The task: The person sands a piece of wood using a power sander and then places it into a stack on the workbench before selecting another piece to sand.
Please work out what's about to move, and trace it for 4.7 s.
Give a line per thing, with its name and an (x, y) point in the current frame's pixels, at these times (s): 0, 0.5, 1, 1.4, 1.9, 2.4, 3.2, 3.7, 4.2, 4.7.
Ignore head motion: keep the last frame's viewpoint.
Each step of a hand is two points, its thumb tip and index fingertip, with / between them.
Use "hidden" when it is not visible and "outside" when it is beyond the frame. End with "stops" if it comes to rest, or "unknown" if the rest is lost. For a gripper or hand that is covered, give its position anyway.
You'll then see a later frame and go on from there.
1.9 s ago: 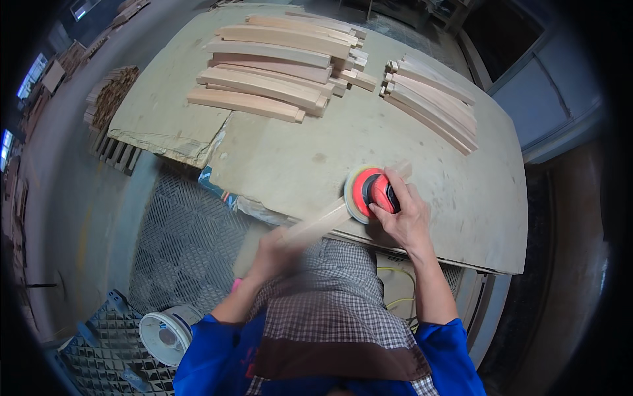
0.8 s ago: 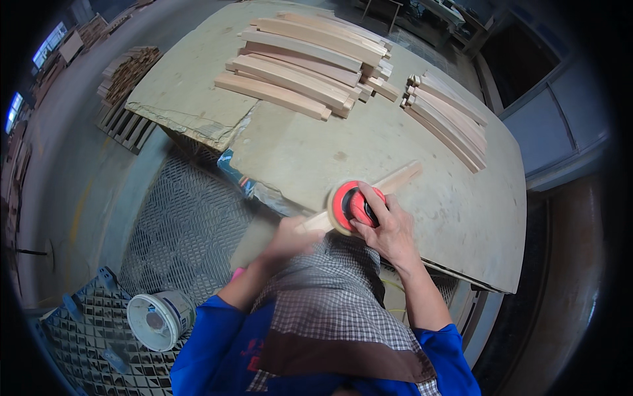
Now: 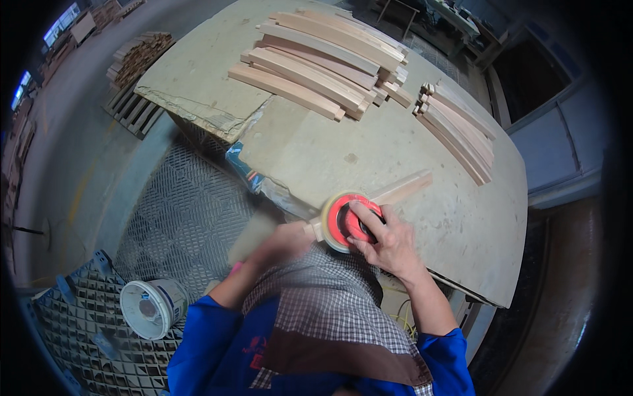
red orbital power sander: (351, 221) (347, 211) (348, 215) (366, 227) (409, 236) (429, 205) (438, 195) (420, 200) (408, 206) (394, 203)
curved pale wooden slat: (374, 203) (372, 208) (377, 203) (378, 203) (378, 208) (390, 205) (382, 209) (381, 216) (370, 212) (369, 221)
left hand: (313, 237)/(312, 238) (317, 239)/(317, 234) (322, 240)/(319, 245) (320, 236)/(320, 239) (319, 230)/(317, 225) (324, 232)/(318, 235) (320, 231)/(315, 231) (327, 247)/(326, 229) (325, 230)/(318, 234) (336, 249)/(334, 231)
right hand: (356, 239)/(354, 204) (355, 213)/(351, 180) (354, 229)/(350, 197) (375, 245)/(366, 222) (407, 254)/(428, 227) (426, 214)/(444, 188) (439, 202)/(454, 175) (421, 207)/(434, 175) (409, 222)/(426, 188) (399, 211)/(406, 175)

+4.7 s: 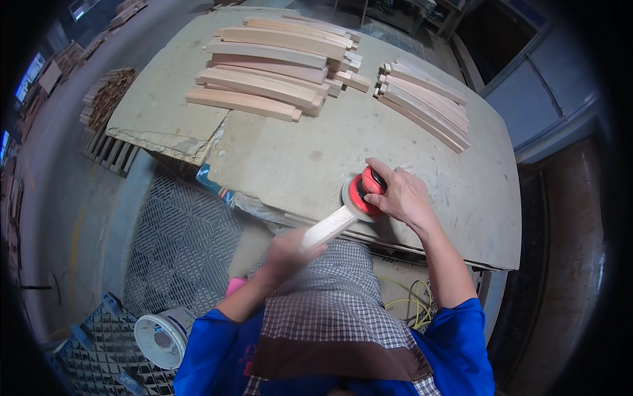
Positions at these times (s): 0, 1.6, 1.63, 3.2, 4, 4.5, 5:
red orbital power sander: (365, 192) (347, 200) (345, 199) (362, 220) (410, 225) (423, 198) (416, 191)
curved pale wooden slat: (346, 215) (325, 218) (325, 220) (376, 198) (357, 208) (352, 216) (351, 216)
left hand: (319, 249)/(313, 232) (295, 242)/(300, 229) (296, 241)/(301, 229) (305, 240)/(306, 240) (307, 224)/(307, 225) (298, 240)/(296, 236) (297, 240)/(295, 236)
right hand: (372, 200)/(371, 161) (351, 207)/(340, 168) (350, 208)/(339, 169) (366, 234)/(360, 199) (409, 237)/(428, 207) (421, 208)/(439, 179) (418, 197)/(431, 166)

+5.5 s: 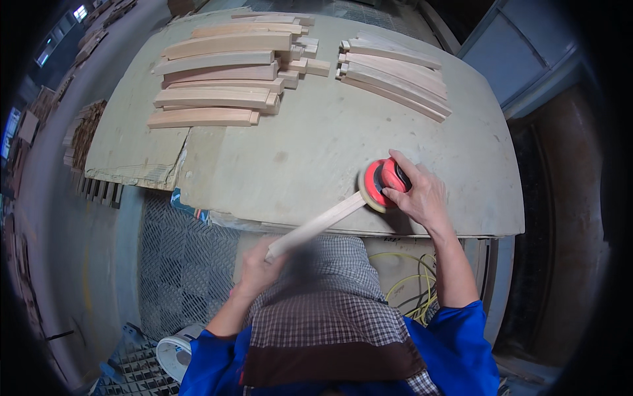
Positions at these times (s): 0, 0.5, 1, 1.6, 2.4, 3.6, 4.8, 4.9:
red orbital power sander: (384, 183) (362, 196) (343, 196) (320, 224) (285, 234) (286, 235) (359, 233) (365, 232)
curved pale wooden slat: (334, 214) (325, 212) (327, 216) (332, 201) (338, 201) (345, 206) (343, 199) (345, 200)
left hand: (285, 252)/(281, 238) (286, 242)/(285, 237) (296, 249)/(289, 237) (295, 251)/(295, 237) (300, 247)/(300, 240) (293, 254)/(293, 250) (282, 234)/(281, 234) (285, 238)/(284, 234)
right hand: (390, 191)/(395, 151) (375, 208)/(381, 169) (360, 200)/(359, 159) (349, 239)/(342, 205) (320, 233)/(309, 199) (326, 224)/(312, 185) (379, 242)/(385, 206) (384, 243)/(392, 209)

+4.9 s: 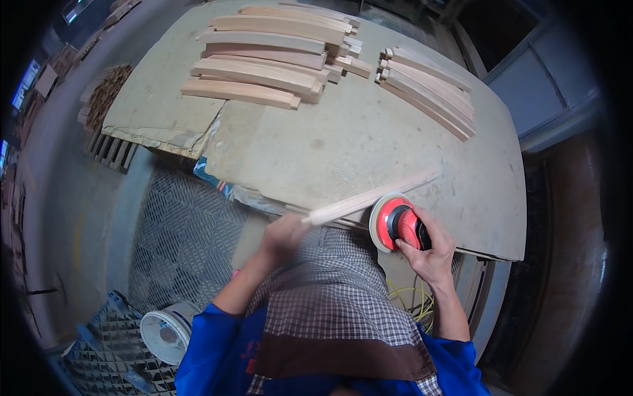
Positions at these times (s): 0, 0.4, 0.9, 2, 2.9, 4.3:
red orbital power sander: (398, 223) (411, 227) (426, 225) (471, 199) (471, 199) (447, 201)
curved pale wooden slat: (371, 196) (374, 199) (375, 205) (393, 173) (435, 80) (435, 80)
curved pale wooden slat: (254, 73) (254, 73) (254, 73) (254, 73) (254, 73) (328, 174)
left hand: (307, 224)/(306, 220) (314, 223)/(317, 228) (327, 234)/(320, 217) (344, 240)/(342, 209) (306, 189)/(306, 183) (271, 192)/(261, 170)
right hand: (402, 242)/(416, 209) (403, 247)/(420, 215) (416, 244)/(436, 216) (355, 211)/(360, 197) (379, 97)/(381, 96) (438, 212)/(454, 178)

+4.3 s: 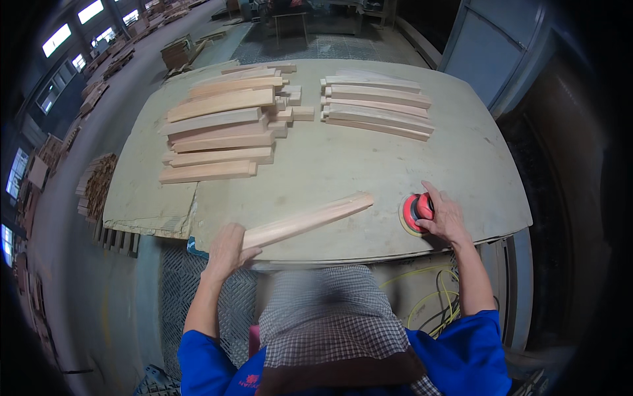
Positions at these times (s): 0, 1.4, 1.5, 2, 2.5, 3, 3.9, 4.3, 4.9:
red orbital power sander: (418, 212) (339, 205) (329, 211) (353, 214) (316, 227) (334, 233) (331, 247) (307, 260) (281, 263)
curved pale wooden slat: (305, 222) (315, 254) (313, 255) (315, 246) (313, 256) (313, 247) (321, 231) (316, 239) (320, 238)
left hand: (257, 252)/(243, 235) (291, 297)/(277, 291) (290, 297)/(278, 290) (288, 294)/(285, 295) (296, 296)/(281, 291) (297, 287)/(289, 285) (306, 275)/(304, 273) (293, 284)/(298, 281) (304, 285)/(295, 274)
right hand: (420, 222)/(426, 185) (353, 211)/(349, 174) (345, 218)/(342, 180) (365, 226)/(369, 191) (335, 231)/(327, 195) (355, 239)/(352, 206) (354, 252)/(350, 220) (341, 262)/(327, 232) (315, 253)/(300, 224)

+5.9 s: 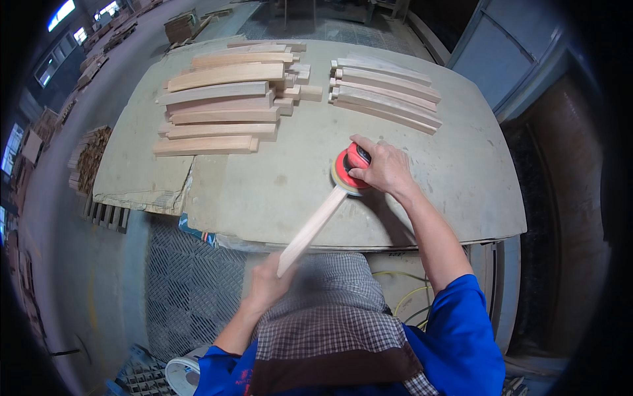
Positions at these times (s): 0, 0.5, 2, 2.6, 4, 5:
red orbital power sander: (353, 168) (352, 185) (321, 227) (299, 232) (343, 178) (315, 217)
curved pale wooden slat: (322, 214) (317, 210) (313, 218) (319, 209) (304, 217) (303, 227)
left hand: (297, 267)/(287, 252) (283, 261)/(284, 262) (296, 264)/(288, 256) (299, 265)/(290, 256) (278, 278)/(276, 272) (287, 274)/(279, 268)
right hand: (356, 173)/(357, 139) (356, 200)/(356, 162) (330, 242)/(324, 206) (305, 244)/(291, 208) (346, 193)/(346, 152) (324, 231)/(313, 193)

